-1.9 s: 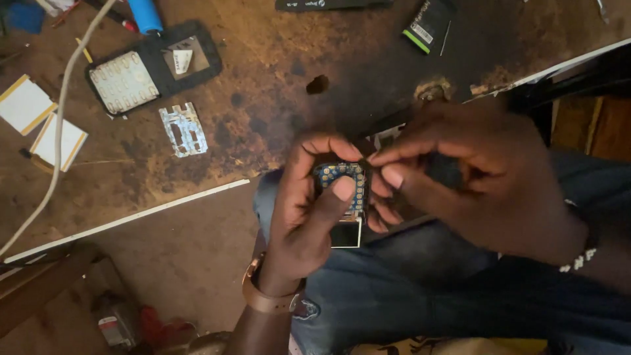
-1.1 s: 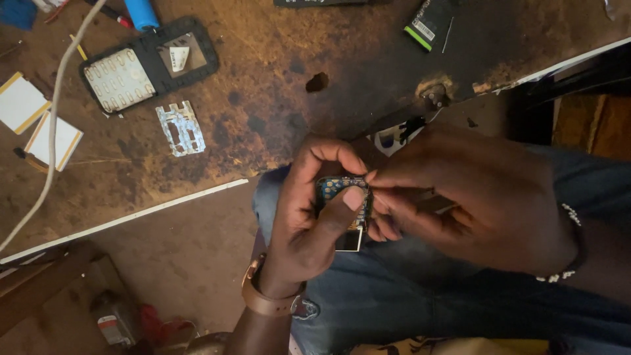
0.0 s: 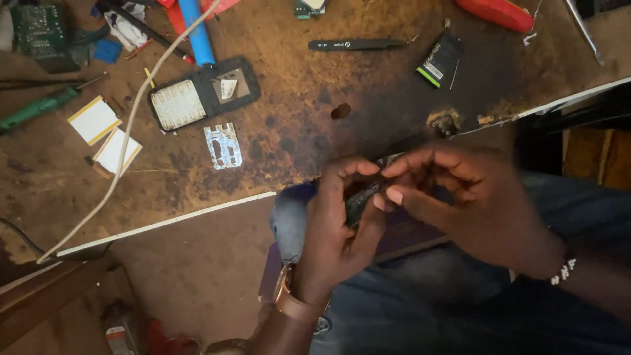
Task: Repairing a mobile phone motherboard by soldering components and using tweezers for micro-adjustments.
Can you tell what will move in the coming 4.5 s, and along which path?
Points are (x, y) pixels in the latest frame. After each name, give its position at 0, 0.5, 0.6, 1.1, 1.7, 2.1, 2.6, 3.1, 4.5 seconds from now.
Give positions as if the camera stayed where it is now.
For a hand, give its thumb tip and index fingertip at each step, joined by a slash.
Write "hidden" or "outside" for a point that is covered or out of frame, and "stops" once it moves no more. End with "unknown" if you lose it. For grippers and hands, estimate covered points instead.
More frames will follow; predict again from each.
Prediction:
left hand: (377, 195)/(372, 170) (377, 203)/(371, 179) (376, 201)/(369, 179) (371, 207)/(370, 184) (373, 203)/(373, 187) (374, 203)/(372, 184) (377, 205)/(372, 185) (373, 208)/(369, 186) (377, 202)/(369, 190)
right hand: (392, 197)/(386, 176) (390, 191)/(387, 196) (390, 191)/(385, 197) (384, 205)/(381, 202) (382, 200)/(389, 185) (382, 197)/(385, 179) (385, 197)/(389, 187) (382, 201)/(384, 195) (383, 196)/(382, 188)

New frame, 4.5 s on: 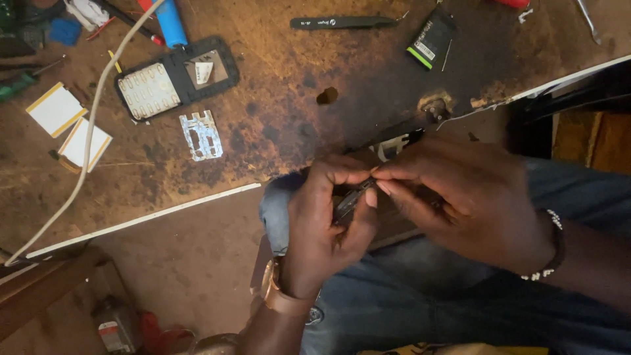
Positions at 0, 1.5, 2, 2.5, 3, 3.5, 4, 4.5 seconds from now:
phone body with blue circuit board and screen: (352, 202) (347, 213) (350, 215) (351, 215) (351, 217) (349, 223) (348, 221) (347, 214)
left hand: (369, 191)/(361, 179) (361, 186)/(358, 177) (368, 191)/(361, 181) (356, 194)/(363, 179) (363, 194)/(361, 180) (360, 193)/(362, 180) (366, 199)/(366, 184) (368, 197)/(360, 185)
right hand: (376, 185)/(375, 176) (379, 185)/(375, 178) (377, 191)/(378, 186) (377, 189)/(379, 183) (376, 192)/(374, 191) (375, 196)/(373, 200) (378, 199)/(372, 200) (383, 195)/(373, 188)

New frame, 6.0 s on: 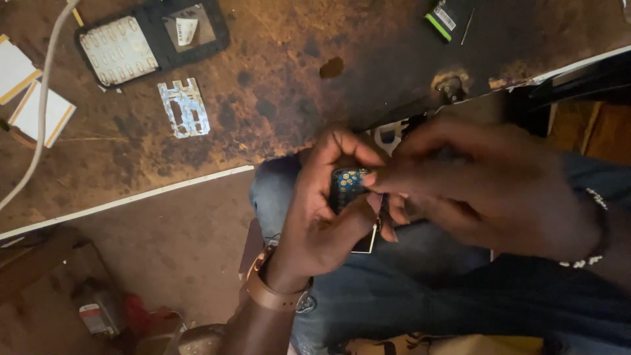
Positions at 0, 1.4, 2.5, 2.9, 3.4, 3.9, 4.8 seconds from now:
left hand: (381, 189)/(379, 171) (391, 184)/(376, 172) (390, 187)/(379, 173) (390, 187)/(382, 175) (397, 187)/(381, 175) (387, 189)/(378, 175) (380, 193)/(379, 173)
right hand: (403, 189)/(377, 176) (403, 193)/(384, 163) (403, 187)/(386, 165) (401, 197)/(386, 177) (415, 183)/(389, 186) (410, 150)/(395, 119) (397, 194)/(384, 175)

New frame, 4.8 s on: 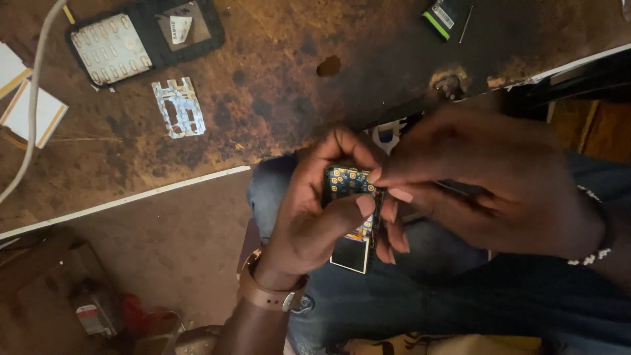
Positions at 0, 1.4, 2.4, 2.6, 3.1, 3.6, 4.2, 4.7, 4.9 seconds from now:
phone body with blue circuit board and screen: (352, 217) (352, 205) (354, 194) (358, 192) (356, 191) (365, 187) (361, 197) (359, 208) (361, 209)
left hand: (374, 195)/(374, 174) (383, 181)/(370, 180) (382, 180)/(362, 166) (384, 185)/(366, 162) (375, 179)/(357, 164) (382, 183)/(366, 163) (387, 189)/(362, 172) (387, 189)/(373, 174) (389, 191)/(372, 177)
right hand: (392, 195)/(379, 176) (402, 191)/(389, 161) (384, 181)/(388, 161) (385, 181)/(385, 165) (390, 177)/(390, 165) (388, 173)/(387, 167) (388, 180)/(391, 170) (395, 186)/(390, 184) (394, 183)/(393, 187)

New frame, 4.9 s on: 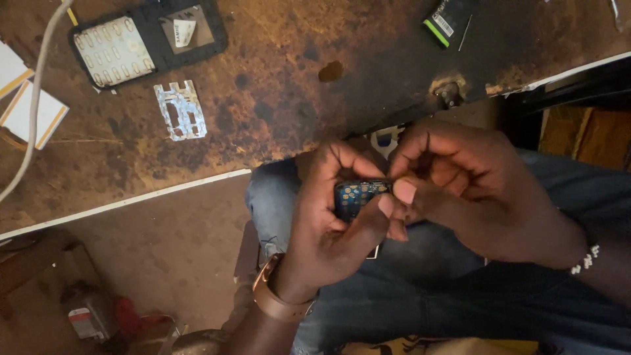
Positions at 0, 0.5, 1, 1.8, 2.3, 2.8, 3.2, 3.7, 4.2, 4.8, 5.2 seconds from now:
left hand: (389, 195)/(373, 181) (393, 191)/(374, 180) (387, 189)/(373, 174) (383, 194)/(374, 179) (385, 193)/(377, 182) (385, 191)/(373, 180) (382, 188)/(372, 180) (379, 192)/(372, 176) (371, 196)/(372, 175) (369, 200)/(376, 177) (373, 196)/(375, 176)
right hand: (395, 187)/(393, 191) (383, 192)/(396, 192) (397, 174)/(394, 187) (395, 202)/(394, 189) (390, 199)/(396, 193) (386, 193)/(396, 191) (383, 191)/(392, 185) (381, 192)/(395, 188) (388, 195)/(394, 183) (389, 203)/(393, 186) (385, 203)/(394, 186)

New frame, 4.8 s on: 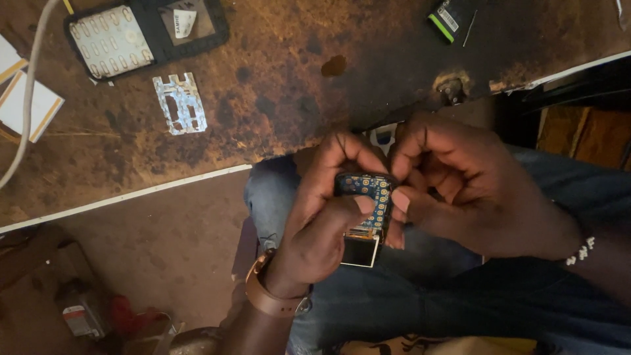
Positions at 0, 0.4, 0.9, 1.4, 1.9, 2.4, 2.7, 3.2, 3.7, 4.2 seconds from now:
phone body with blue circuit board and screen: (362, 217) (363, 216) (362, 224) (363, 228) (363, 229) (362, 224) (367, 210) (360, 212) (342, 208) (337, 209)
black tweezers: hidden hidden hidden hidden hidden hidden outside outside (483, 142) (442, 143)
left hand: (371, 198)/(378, 175) (376, 195)/(378, 174) (374, 203)/(381, 183) (374, 206)/(385, 184) (374, 207)/(386, 187) (387, 206)/(381, 183) (392, 180)/(360, 167) (385, 175)/(363, 166) (343, 174)/(373, 168) (334, 173)/(370, 170)
right hand: (391, 202)/(395, 184) (388, 202)/(397, 184) (394, 211)/(400, 196) (399, 218)/(404, 203) (401, 220)/(403, 205) (401, 219)/(403, 203) outside outside (454, 189)/(454, 162) (433, 184)/(410, 160)

